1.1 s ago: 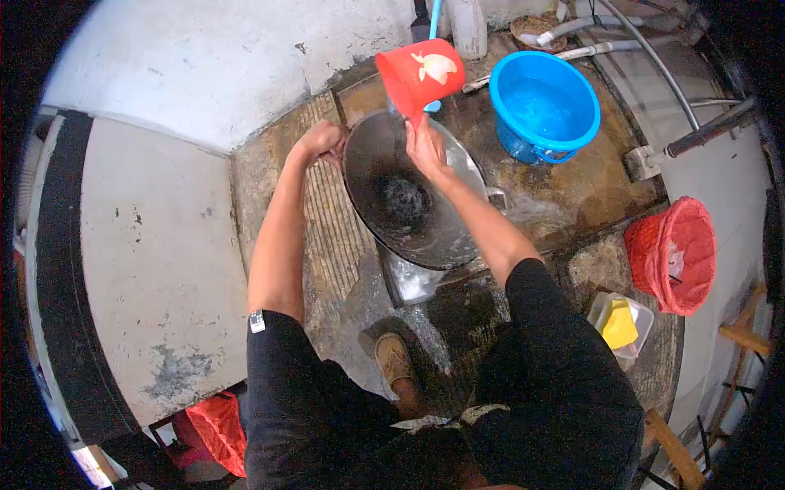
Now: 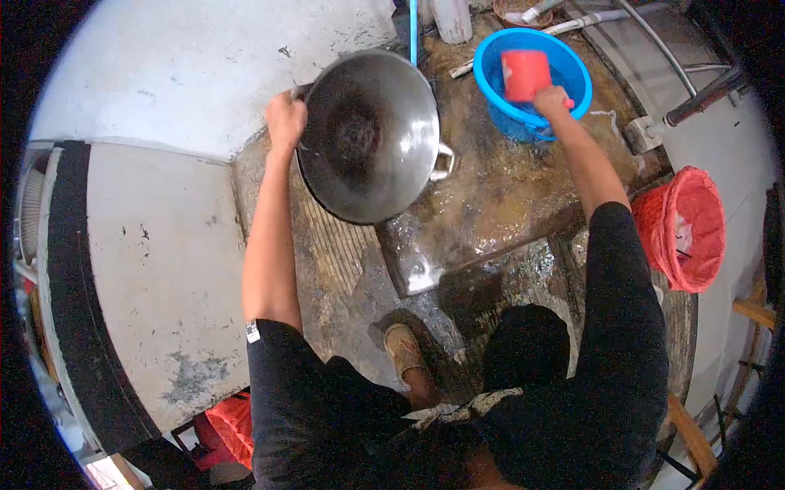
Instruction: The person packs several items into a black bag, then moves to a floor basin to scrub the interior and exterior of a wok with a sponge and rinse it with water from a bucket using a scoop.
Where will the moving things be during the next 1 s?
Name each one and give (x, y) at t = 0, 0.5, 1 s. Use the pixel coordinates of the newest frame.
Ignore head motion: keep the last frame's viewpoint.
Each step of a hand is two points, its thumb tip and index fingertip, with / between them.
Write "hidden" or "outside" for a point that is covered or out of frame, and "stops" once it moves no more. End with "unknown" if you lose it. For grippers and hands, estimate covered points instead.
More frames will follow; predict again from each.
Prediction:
large dark metal wok: (367, 137) (398, 186) (415, 161)
red plastic water scoop: (526, 76) (513, 69) (475, 46)
left hand: (294, 103)/(295, 98) (325, 118)/(319, 119) (342, 107)/(339, 106)
right hand: (540, 101)/(547, 99) (510, 91)/(516, 101) (451, 79)/(456, 74)

